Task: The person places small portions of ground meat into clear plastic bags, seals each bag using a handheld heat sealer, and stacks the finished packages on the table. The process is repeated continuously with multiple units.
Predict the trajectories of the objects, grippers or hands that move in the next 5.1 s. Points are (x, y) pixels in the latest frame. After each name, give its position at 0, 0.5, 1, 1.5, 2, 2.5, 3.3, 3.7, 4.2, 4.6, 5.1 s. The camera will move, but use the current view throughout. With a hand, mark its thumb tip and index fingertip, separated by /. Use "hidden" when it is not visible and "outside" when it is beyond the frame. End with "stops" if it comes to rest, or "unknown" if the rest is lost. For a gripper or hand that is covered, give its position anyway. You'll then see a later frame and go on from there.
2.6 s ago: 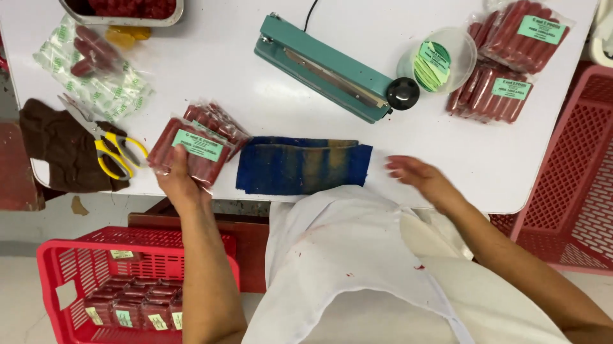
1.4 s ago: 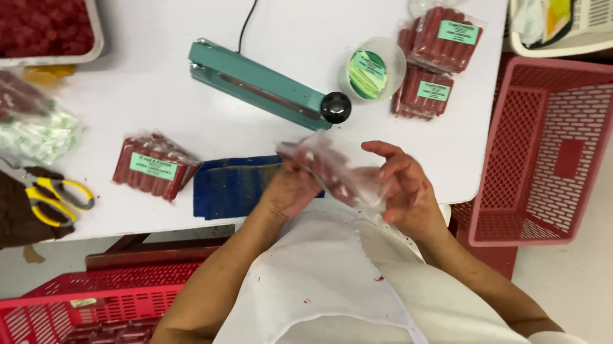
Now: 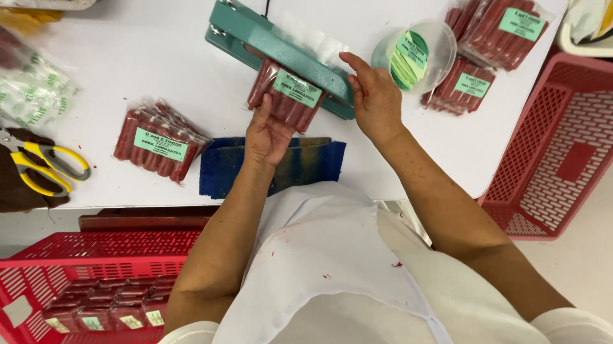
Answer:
sausage pack with green label: (286, 96) (286, 94) (287, 94) (284, 102) (227, 191) (154, 144) (146, 149) stops
sausage pack with green label: (464, 86) (464, 86) (464, 86) (464, 86) (464, 86) (464, 86) (443, 145) (328, 162) (315, 155) (292, 98) (291, 95)
teal heat sealer with black knob: (283, 59) (282, 54) (284, 54) (288, 60) (295, 63) (295, 63) (295, 63) (295, 63) (295, 63) (282, 59) (279, 55)
left hand: (267, 96)/(278, 82) (265, 95)/(276, 79) (256, 90)/(273, 81) (270, 101)/(270, 89) (196, 188)/(216, 149) (137, 138)/(87, 159) (356, 187)/(355, 173) (324, 166)/(329, 141) (320, 148)/(321, 133) (273, 92)/(287, 79) (272, 90)/(287, 79)
right hand: (354, 78)/(343, 59) (353, 81)/(341, 62) (350, 77)/(340, 62) (349, 79)/(351, 43) (276, 227)/(255, 176) (455, 137)/(474, 124) (445, 147)/(461, 141) (371, 183)/(384, 169) (390, 120)/(413, 85) (349, 76)/(346, 46) (356, 74)/(348, 49)

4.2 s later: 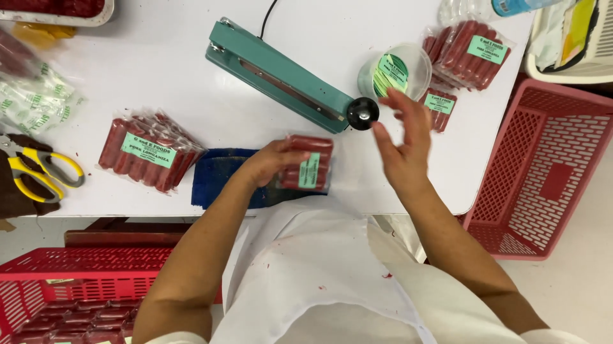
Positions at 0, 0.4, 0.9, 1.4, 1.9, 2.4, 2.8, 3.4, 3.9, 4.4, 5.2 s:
sausage pack with green label: (306, 163) (284, 109) (283, 106) (282, 107) (283, 109) (277, 134) (262, 188) (116, 198) (122, 185) stops
sausage pack with green label: (437, 108) (437, 108) (437, 108) (437, 108) (437, 108) (437, 108) (437, 108) (437, 108) (421, 126) (342, 184) (287, 109)
teal heat sealer with black knob: (284, 75) (275, 74) (273, 73) (272, 73) (276, 74) (277, 74) (286, 78) (286, 78) (286, 78) (286, 78) (276, 76)
left hand: (310, 155)/(312, 144) (267, 101)/(280, 92) (265, 100)/(280, 93) (269, 106)/(276, 95) (262, 109)/(276, 100) (271, 135)/(277, 110) (263, 181)/(262, 165) (123, 203)/(93, 187) (182, 189)/(181, 181) (323, 173)/(326, 152) (270, 103)/(267, 97)
right hand: (372, 123)/(390, 91) (334, 85)/(331, 59) (342, 89)/(335, 66) (340, 91)/(332, 70) (340, 92)/(331, 72) (326, 113)/(326, 61) (302, 210)/(291, 162) (453, 120)/(460, 121) (427, 132)/(438, 128) (410, 188)/(404, 186) (355, 78)/(338, 43)

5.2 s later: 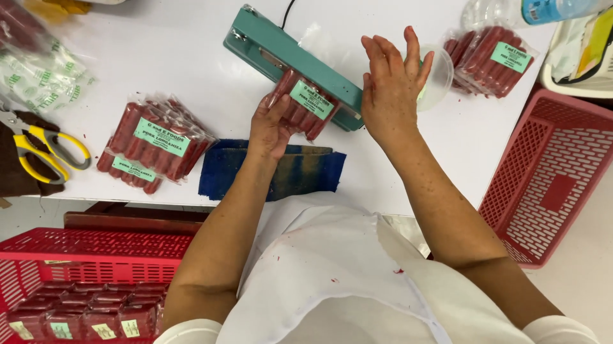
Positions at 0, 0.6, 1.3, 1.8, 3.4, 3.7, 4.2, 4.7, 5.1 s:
sausage pack with green label: (305, 103) (302, 106) (301, 103) (291, 163) hidden (130, 169) stops
sausage pack with green label: (499, 61) (499, 61) (499, 61) (499, 61) (496, 59) (508, 110) (326, 192) (303, 161) (324, 117)
teal heat sealer with black knob: (297, 69) (295, 63) (295, 66) (311, 74) stops
left hand: (288, 97)/(283, 90) (288, 91)/(281, 88) (293, 102)/(289, 89) (277, 159)/(278, 136) (151, 137)/(111, 113) (376, 163)/(384, 137) (308, 165)/(332, 156) (298, 149)/(301, 135) (315, 111)/(313, 101)
right hand: (379, 77)/(365, 40) (372, 85)/(357, 46) (368, 81)/(353, 48) (307, 166)/(310, 127) (482, 88)/(539, 29) (479, 131)/(525, 86) (389, 186)/(379, 119) (382, 157)/(389, 157) (454, 82)/(458, 60)

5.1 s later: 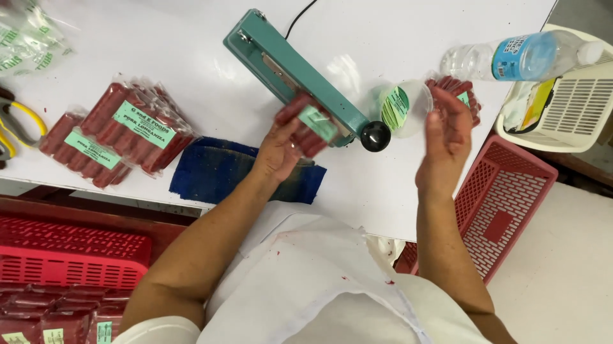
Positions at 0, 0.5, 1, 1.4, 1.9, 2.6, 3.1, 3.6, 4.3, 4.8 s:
sausage pack with green label: (308, 124) (293, 108) (290, 109) (288, 109) (288, 107) (181, 225) (79, 148) (85, 152) stops
sausage pack with green label: (459, 99) (459, 99) (459, 99) (459, 99) (459, 99) (459, 99) (459, 99) (459, 109) (365, 194) (299, 176)
left hand: (301, 117)/(299, 107) (279, 108)/(281, 95) (278, 105)/(280, 92) (274, 102)/(281, 93) (284, 108)/(282, 93) (140, 236)/(169, 200) (58, 141)/(29, 144) (72, 140)/(60, 137) (364, 179)/(368, 167) (303, 174)/(302, 155)
right hand: (431, 110)/(436, 92) (370, 104)/(367, 76) (364, 102)/(360, 78) (363, 100)/(359, 77) (359, 100)/(363, 74) (263, 263)/(241, 224) (398, 179)/(396, 170) (452, 118)/(493, 91) (390, 209)/(396, 164) (367, 172)/(380, 143)

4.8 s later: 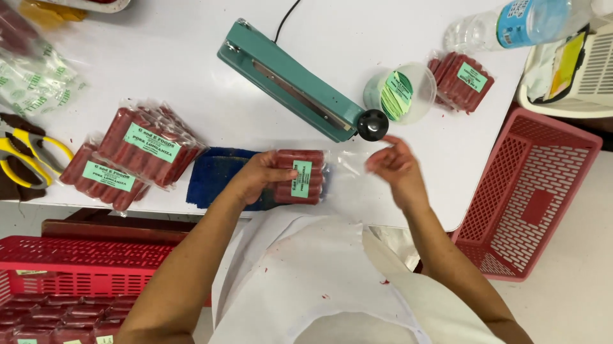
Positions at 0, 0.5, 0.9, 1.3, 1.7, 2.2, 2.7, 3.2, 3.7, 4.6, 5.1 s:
sausage pack with green label: (300, 177) (285, 109) (282, 108) (283, 112) (281, 110) (280, 111) (265, 173) (44, 212) (95, 180) stops
sausage pack with green label: (465, 82) (465, 82) (465, 82) (465, 82) (465, 82) (465, 82) (465, 82) (465, 82) (465, 82) (431, 160) (350, 190)
teal heat sealer with black knob: (295, 81) (284, 80) (281, 81) (283, 81) (282, 81) (287, 81) (296, 83) stops
left hand: (303, 175)/(301, 156) (274, 109)/(269, 99) (270, 107)/(267, 97) (258, 124)/(265, 117) (245, 119)/(265, 105) (278, 118)/(273, 100) (259, 170)/(254, 150) (35, 203)/(12, 204) (52, 186)/(54, 190) (371, 189)/(369, 160) (344, 164)/(350, 152)
right hand: (368, 165)/(379, 134) (358, 94)/(352, 58) (364, 106)/(345, 67) (363, 106)/(342, 69) (363, 107)/(344, 67) (352, 94)/(352, 67) (273, 196)/(277, 135) (343, 206)/(336, 185) (462, 157)/(460, 148) (431, 162)/(447, 158) (374, 184)/(372, 151)

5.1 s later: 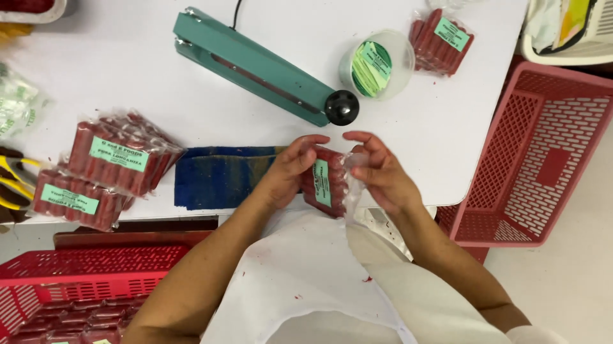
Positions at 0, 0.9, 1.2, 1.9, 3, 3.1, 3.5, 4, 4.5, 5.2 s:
sausage pack with green label: (328, 181) (255, 100) (253, 101) (254, 101) (96, 258) (29, 258) (69, 208) (66, 203) stops
sausage pack with green label: (443, 42) (443, 42) (443, 42) (443, 42) (443, 42) (443, 42) (443, 42) (445, 48) (339, 180) (280, 152)
teal heat sealer with black knob: (259, 68) (246, 71) (247, 70) (250, 68) (262, 70) stops
left hand: (317, 154)/(327, 139) (227, 96)/(240, 83) (226, 95)/(240, 85) (234, 103)/(243, 90) (79, 248)/(93, 196) (33, 247)/(31, 231) (62, 198)/(27, 212) (127, 187)/(128, 173) (330, 182)/(330, 125) (275, 138)/(279, 128)
right hand: (351, 172)/(348, 135) (339, 86)/(307, 46) (339, 96)/(309, 50) (338, 95)/(308, 48) (254, 241)/(227, 203) (285, 212)/(269, 181) (430, 130)/(435, 113) (442, 65)/(464, 31) (338, 196)/(357, 164) (356, 122)/(365, 95)

